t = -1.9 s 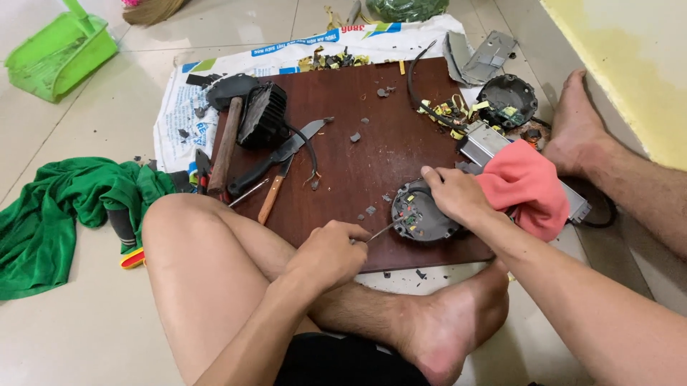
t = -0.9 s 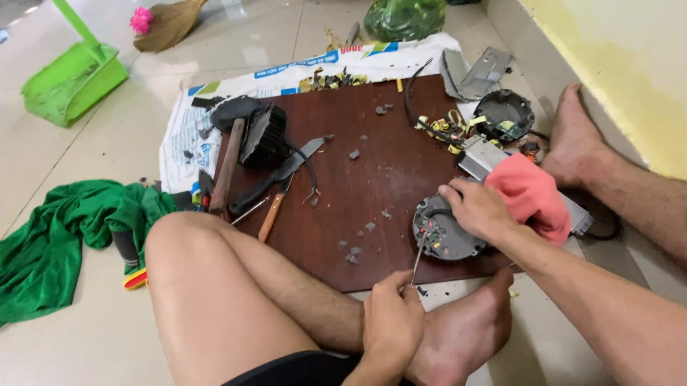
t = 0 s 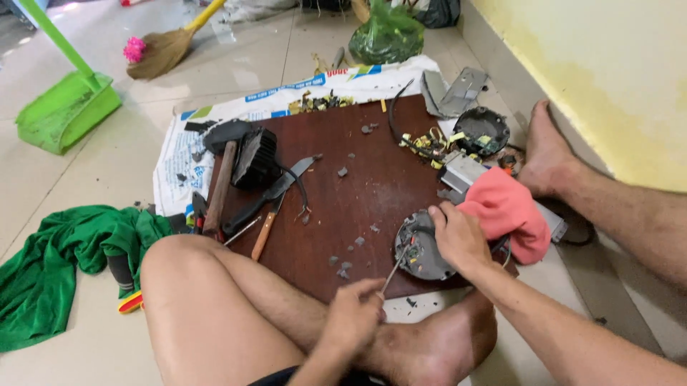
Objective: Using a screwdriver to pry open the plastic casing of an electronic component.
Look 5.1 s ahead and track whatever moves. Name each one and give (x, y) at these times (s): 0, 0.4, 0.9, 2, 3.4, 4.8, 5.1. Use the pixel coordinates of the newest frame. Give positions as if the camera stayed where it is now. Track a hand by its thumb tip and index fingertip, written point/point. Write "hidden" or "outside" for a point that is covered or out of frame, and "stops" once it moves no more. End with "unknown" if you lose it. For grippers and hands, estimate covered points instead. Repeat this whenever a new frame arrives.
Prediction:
blue-handled screwdriver: (385, 286) (366, 293) (367, 285) (346, 250) (369, 268) (351, 268) (338, 252)
round gray electronic casing with cable: (428, 247) (423, 243) (423, 240) (416, 236) (410, 237) (419, 236) (421, 234)
pink cloth: (507, 212) (507, 212) (507, 212) (507, 212) (451, 178) (458, 183) (458, 183)
left hand: (374, 300)/(384, 287) (363, 308)/(368, 299) (366, 300)/(372, 294) (339, 279)/(341, 257) (354, 285)/(366, 285) (342, 285)/(344, 276) (335, 270)/(337, 256)
right hand: (435, 210)/(440, 216) (433, 219)/(446, 218) (440, 240)/(447, 211) (425, 242)/(438, 211) (415, 236)/(422, 208) (427, 233)/(450, 217) (428, 228)/(451, 218)

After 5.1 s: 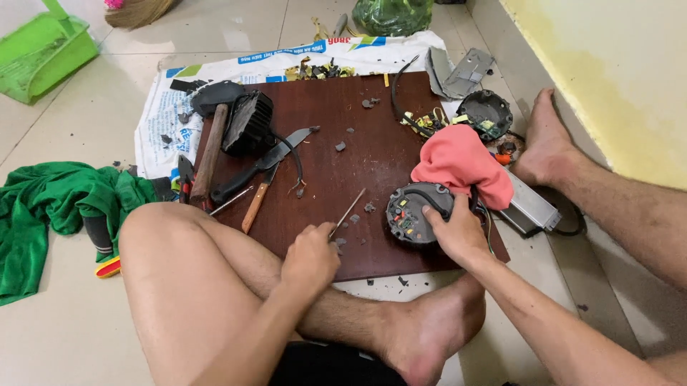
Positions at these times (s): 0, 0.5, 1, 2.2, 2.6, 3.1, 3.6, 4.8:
blue-handled screwdriver: (335, 229) (335, 229) (335, 229) (335, 229) (339, 228) (360, 243) hidden (373, 214)
round gray electronic casing with cable: (420, 214) (417, 217) (417, 214) (420, 221) (421, 219) (418, 211) (415, 216) (403, 225)
wooden-handled hammer: (210, 154) (213, 155) (149, 156) outside stops
left hand: (331, 247)/(333, 233) (223, 182)/(208, 175) (181, 158)/(189, 192) (173, 211)/(151, 202) (336, 245)/(317, 233) (354, 254)/(351, 249) (361, 232)/(358, 236) (339, 225)/(346, 221)
right hand: (429, 209)/(451, 200) (425, 211)/(447, 195) (427, 213)/(450, 192) (429, 219)/(451, 198) (418, 220)/(453, 201) (411, 208)/(437, 189) (409, 206)/(441, 192) (394, 212)/(407, 192)

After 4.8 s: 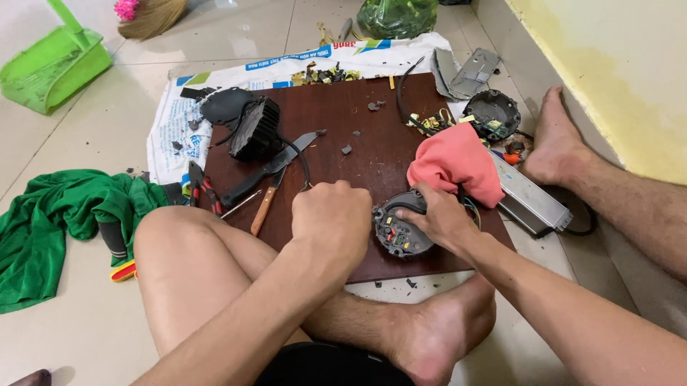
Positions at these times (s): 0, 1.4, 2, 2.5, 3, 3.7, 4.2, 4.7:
blue-handled screwdriver: (374, 213) (330, 240) (340, 227) (332, 233) (325, 238) (339, 220) (331, 222) (331, 226)
left hand: (340, 225)/(347, 220) (321, 242)/(312, 252) (327, 231)/(338, 233) (338, 232)/(338, 229) (314, 238)/(319, 235) (329, 216)/(334, 218) (322, 224)/(326, 225) (322, 228)/(324, 226)
right hand: (398, 212)/(411, 192) (408, 206)/(410, 195) (420, 187)/(427, 196) (414, 202)/(416, 206) (416, 193)/(415, 203) (421, 189)/(419, 200) (422, 188)/(418, 194) (422, 185)/(417, 193)

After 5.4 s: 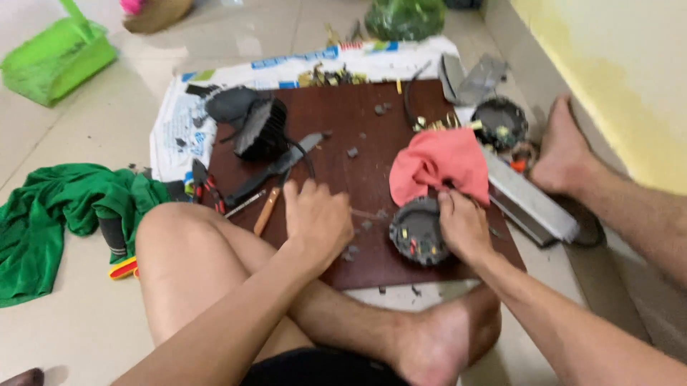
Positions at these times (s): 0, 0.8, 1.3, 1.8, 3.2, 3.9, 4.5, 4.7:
blue-handled screwdriver: (354, 212) (329, 204) (338, 214) (360, 218) (393, 201) (369, 249) (381, 256) (382, 257)
left hand: (347, 217)/(335, 208) (322, 203)/(315, 212) (332, 215)/(318, 217) (346, 211)/(333, 217) (388, 222)/(386, 213) (355, 268)/(366, 249) (366, 278)/(372, 264) (369, 279)/(376, 265)
right hand: (442, 187)/(437, 198) (432, 196)/(440, 193) (427, 193)/(430, 202) (420, 203)/(430, 214) (424, 202)/(433, 203) (430, 196)/(439, 196) (425, 204)/(423, 196) (424, 206)/(421, 198)

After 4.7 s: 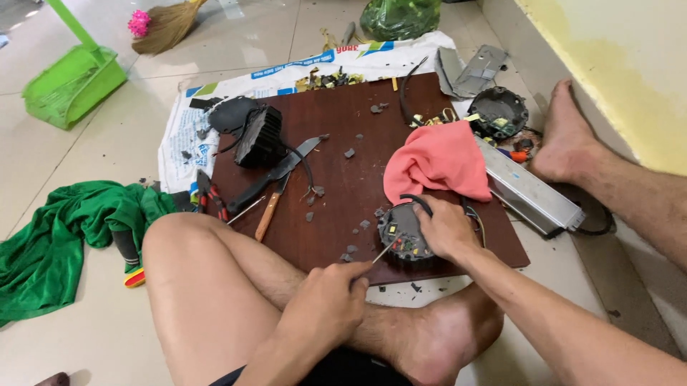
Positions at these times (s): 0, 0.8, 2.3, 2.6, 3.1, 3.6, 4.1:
blue-handled screwdriver: (374, 262) (392, 257) (400, 271) (395, 261) (392, 266) (404, 268) (420, 255)
round gray electronic casing with cable: (411, 233) (418, 228) (413, 227) (410, 219) (412, 230) (416, 227) (418, 219)
left hand: (361, 285)/(369, 270) (384, 286)/(388, 268) (403, 304)/(395, 277) (399, 302)/(390, 266) (388, 300)/(381, 272) (408, 301)/(399, 275) (429, 281)/(416, 259)
right hand: (418, 208)/(416, 199) (423, 206)/(422, 200) (420, 203)/(424, 190) (418, 198)/(423, 182) (414, 204)/(428, 188) (422, 199)/(425, 187) (433, 195)/(438, 192)

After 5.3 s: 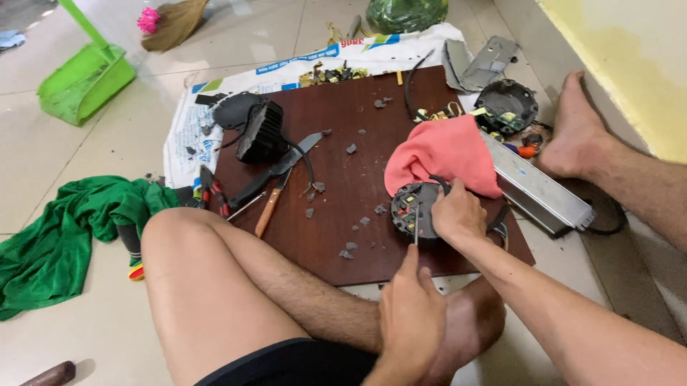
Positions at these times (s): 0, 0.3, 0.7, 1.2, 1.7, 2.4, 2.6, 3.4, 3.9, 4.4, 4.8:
blue-handled screwdriver: (415, 241) (423, 231) (399, 237) (392, 227) (404, 229) (419, 233) (409, 236) (382, 232) (386, 237) (390, 241) (398, 232)
round gray electronic casing with cable: (423, 212) (422, 214) (418, 218) (415, 227) (417, 230) (411, 220) (412, 223) stops
left hand: (424, 277)/(411, 251) (429, 253)/(420, 235) (390, 261)/(400, 248) (377, 238)/(391, 233) (395, 247)/(400, 242) (431, 273)/(418, 242) (403, 256)/(405, 239) (363, 242)/(373, 234) (384, 240)/(378, 239) (399, 277)/(402, 257) (395, 254)/(397, 235)
right hand: (440, 191)/(449, 194) (441, 196)/(453, 200) (434, 196)/(446, 197) (426, 203)/(430, 200) (423, 205)/(427, 203) (428, 200)/(442, 199) (429, 200)/(440, 200) (423, 201)/(429, 201) (420, 205)/(428, 205) (419, 201)/(430, 195) (426, 208)/(437, 208)

